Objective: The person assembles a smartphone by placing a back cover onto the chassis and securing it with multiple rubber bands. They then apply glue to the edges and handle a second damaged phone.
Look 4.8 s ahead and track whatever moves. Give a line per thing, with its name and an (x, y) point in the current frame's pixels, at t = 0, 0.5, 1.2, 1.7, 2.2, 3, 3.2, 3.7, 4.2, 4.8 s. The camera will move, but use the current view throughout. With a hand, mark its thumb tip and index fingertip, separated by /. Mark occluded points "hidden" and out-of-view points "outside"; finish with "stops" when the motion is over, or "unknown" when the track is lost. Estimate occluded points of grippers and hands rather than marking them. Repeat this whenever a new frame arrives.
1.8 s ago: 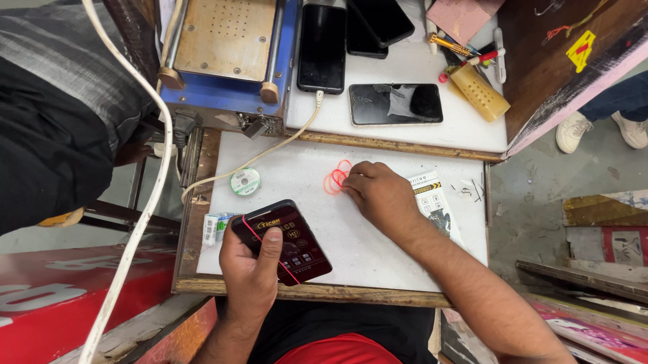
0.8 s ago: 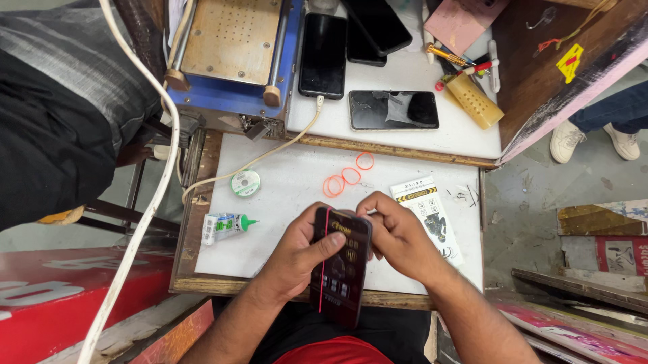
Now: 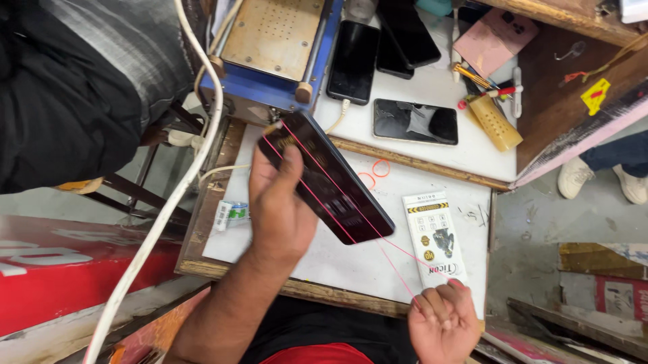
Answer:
black smartphone with printed screen film: (326, 178) (399, 267) (398, 300) (374, 269) (387, 227) (365, 258) (368, 258) (346, 240) (332, 230) (363, 289)
pink rubber band: (390, 246) (419, 262) (408, 305) (383, 281) (389, 213) (378, 257) (382, 257) (338, 228) (319, 220) (355, 268)
orange rubber band: (381, 169) (381, 169) (381, 169) (381, 169) (381, 169) (381, 169) (381, 169) (381, 169) (393, 163) (398, 259)
left hand: (293, 147)/(294, 124) (403, 271)/(402, 253) (407, 286)/(403, 262) (390, 256)/(382, 228) (348, 257)/(337, 232) (379, 265)/(372, 249) (384, 267)/(375, 251) (346, 240)/(341, 229) (334, 226)/(337, 210) (363, 282)/(383, 257)
right hand: (466, 288)/(457, 304) (435, 261)/(414, 244) (461, 261)/(429, 261) (403, 250)/(399, 242) (431, 232)/(422, 220) (375, 270)/(383, 247) (381, 264)/(386, 248) (411, 221)/(405, 210) (398, 175)/(400, 170) (406, 252)/(399, 256)

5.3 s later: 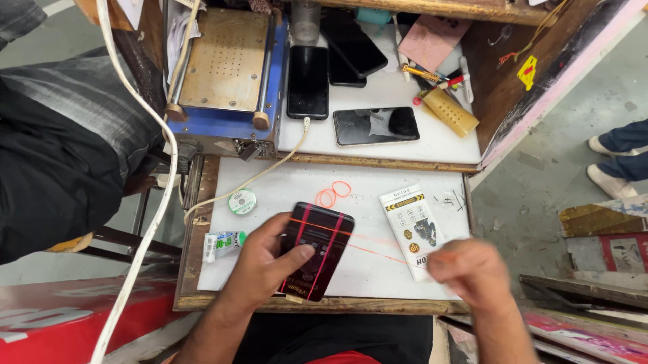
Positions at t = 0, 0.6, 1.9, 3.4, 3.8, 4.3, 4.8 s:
black smartphone with printed screen film: (315, 252) (331, 244) (343, 249) (319, 260) (289, 239) (326, 252) (328, 259)
pink rubber band: (301, 233) hidden (330, 238) (304, 256) (276, 245) (309, 244) hidden
orange rubber band: (349, 236) (344, 237) (349, 218) (328, 223) (269, 201) (330, 217) (350, 232)
orange rubber band: (341, 189) (341, 189) (341, 189) (341, 189) (331, 188) (336, 220) (344, 261)
left hand: (313, 251)/(319, 224) (327, 248)/(330, 226) (342, 241)/(345, 218) (318, 241)/(323, 227) (286, 238)/(288, 220) (321, 254)/(329, 232) (325, 265)/(326, 252)
right hand: (448, 262)/(427, 262) (382, 286)/(381, 267) (378, 230)/(379, 202) (366, 210)/(360, 216) (334, 196)/(338, 189) (344, 236)/(331, 228) (397, 300)/(388, 282)

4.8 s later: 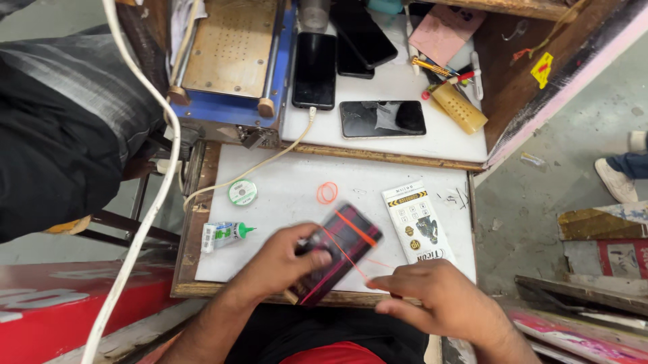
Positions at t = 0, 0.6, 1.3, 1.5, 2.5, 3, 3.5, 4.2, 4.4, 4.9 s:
black smartphone with printed screen film: (332, 255) (336, 239) (350, 238) (347, 247) (361, 241) (331, 224) (315, 216) (291, 204) (292, 207) (340, 253)
pink rubber band: hidden hidden hidden (341, 233) (350, 232) hidden hidden (307, 202) (308, 204) (350, 257)
orange rubber band: (356, 229) (359, 229) (371, 230) (363, 228) (379, 211) (349, 230) (331, 228) (305, 225) (306, 236) (322, 291)
orange rubber band: (349, 258) (340, 253) (349, 252) (353, 242) (363, 230) (336, 225) (324, 221) (305, 217) (308, 224) (334, 279)
orange rubber band: (328, 192) (328, 192) (328, 192) (328, 192) (328, 192) (328, 192) (328, 192) (328, 192) (343, 182) (351, 197)
left hand: (329, 261)/(331, 248) (328, 251)/(331, 235) (339, 254)/(341, 235) (342, 252)/(339, 229) (355, 252)/(340, 211) unknown
right hand: (401, 299)/(393, 281) (369, 311)/(358, 282) (353, 293)/(353, 272) (376, 252)/(378, 240) (385, 241)/(397, 212) (343, 247)/(345, 228) unknown

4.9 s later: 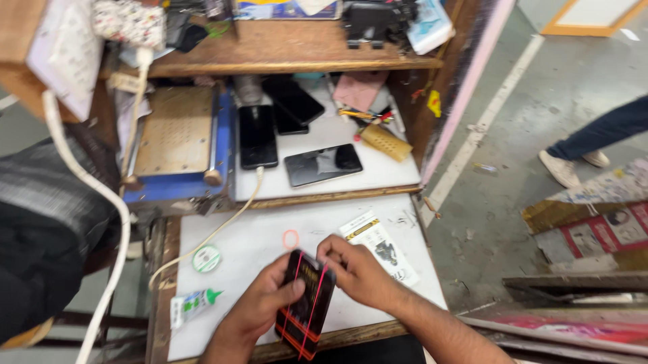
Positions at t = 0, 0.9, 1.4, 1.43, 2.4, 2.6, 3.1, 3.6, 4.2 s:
black smartphone with printed screen film: (305, 301) (326, 265) (340, 278) (342, 276) (324, 290) (324, 286) (342, 292) (261, 293) (277, 297)
pink rubber band: (315, 303) hidden hidden hidden (336, 291) (336, 287) hidden hidden hidden
orange rubber band: (295, 344) hidden hidden hidden (321, 331) (319, 323) (298, 336) (278, 348) (292, 350)
orange rubber band: (301, 327) hidden hidden hidden (325, 311) (323, 307) (298, 316) (273, 324) (287, 326)
orange rubber band: (307, 249) (326, 274) (334, 270) (338, 269) (323, 257) (324, 258) (355, 288) (254, 258) (272, 261)
orange rubber band: (291, 240) (291, 240) (291, 240) (291, 240) (291, 240) (291, 240) (291, 240) (291, 240) (304, 280)
left hand: (304, 283)/(314, 268) (323, 272)/(322, 262) (329, 278)/(327, 268) (329, 280)/(331, 271) (321, 269)/(326, 259) (323, 271)/(326, 260) (346, 308)/(340, 282) (255, 294)/(266, 267) (268, 295)/(288, 270)
right hand: (324, 265)/(325, 265) (348, 346)/(339, 297) (428, 228)/(383, 227) (424, 226)/(373, 227) (354, 254)/(343, 239) (356, 253)/(346, 242) (331, 265)/(344, 275) (308, 263)/(307, 252) (314, 284)/(315, 289)

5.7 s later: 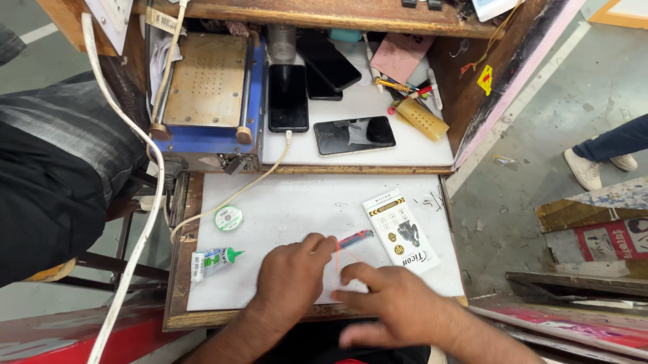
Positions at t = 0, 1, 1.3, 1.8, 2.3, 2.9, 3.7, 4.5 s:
black smartphone with printed screen film: (339, 245) (331, 252) (332, 265) (332, 269) (341, 267) (329, 261) (352, 250) (362, 244)
pink rubber band: hidden hidden (345, 270) (339, 275) (355, 270) (338, 256) (366, 257) (376, 252)
orange rubber band: hidden hidden (327, 313) (326, 319) (332, 311) (328, 302) (323, 290) (337, 289)
orange rubber band: hidden hidden (336, 296) (334, 300) (339, 290) (318, 282) (337, 271) (349, 267)
orange rubber band: (360, 236) (346, 235) (337, 229) (337, 231) (354, 231) (335, 228) (376, 221) (381, 208)
orange rubber band: (337, 265) (334, 257) (334, 258) (331, 257) (341, 253) (328, 251) (356, 240) (366, 230)
left hand: (325, 273)/(326, 246) (328, 267)/(322, 246) (330, 273)/(333, 249) (330, 272)/(336, 250) (331, 272)/(318, 244) (346, 292)/(306, 222) (334, 292)/(315, 236) (329, 299)/(323, 255)
right hand: (358, 328)/(352, 289) (349, 295)/(351, 279) (364, 270)/(361, 256) (360, 273)/(362, 268) (371, 256)/(379, 221) (357, 265)/(354, 233) (381, 257)/(383, 221) (388, 255)/(383, 217)

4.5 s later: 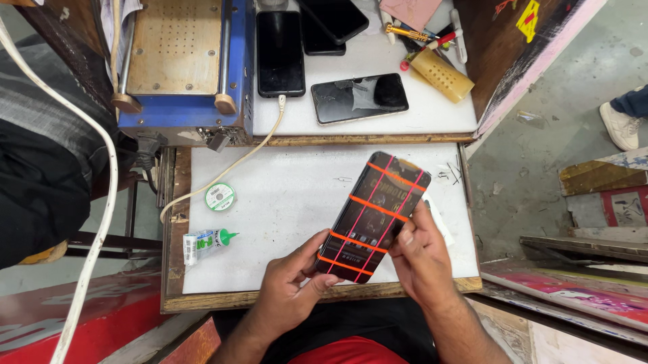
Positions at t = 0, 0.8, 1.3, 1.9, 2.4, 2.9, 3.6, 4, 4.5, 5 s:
black smartphone with printed screen film: (373, 217) (376, 208) (376, 211) (378, 228) (377, 234) (370, 216) (325, 212) (339, 201) stops
glue tube with green cap: (208, 244) (208, 244) (208, 244) (208, 244) (208, 244) (212, 244) (218, 245) (362, 261) (449, 234) (417, 239)
pink rubber band: (388, 226) (389, 209) (389, 211) (399, 231) (401, 236) (384, 220) (334, 210) (355, 186) stops
orange rubber band: (344, 266) (353, 267) (356, 271) (354, 277) (352, 278) (354, 264) (332, 248) (333, 249) (334, 250) hidden
orange rubber band: (357, 243) (362, 242) (363, 246) (362, 259) (360, 262) (360, 243) (328, 226) (336, 226) (336, 226) hidden
orange rubber band: (396, 177) (393, 169) (390, 174) (388, 198) (386, 206) (381, 179) (320, 173) (334, 172) stops
orange rubber band: (379, 208) (377, 204) (376, 209) (375, 230) (374, 234) (372, 211) (323, 196) (336, 194) stops
left hand: (335, 277)/(329, 228) (341, 279)/(329, 232) (343, 283)/(330, 236) (343, 288)/(329, 240) (339, 291)/(326, 243) (344, 279)/(331, 228) (240, 249)/(223, 223) (368, 275)/(357, 234) (223, 219)/(204, 195) (370, 244)/(363, 219)
right hand: (402, 232)/(397, 185) (360, 276)/(390, 203) (371, 284)/(392, 205) (361, 292)/(383, 218) (358, 289)/(378, 220) (378, 250)/(380, 207) (342, 235)/(345, 195) (356, 274)/(358, 226) (448, 227)/(433, 219) (405, 241)/(400, 220)

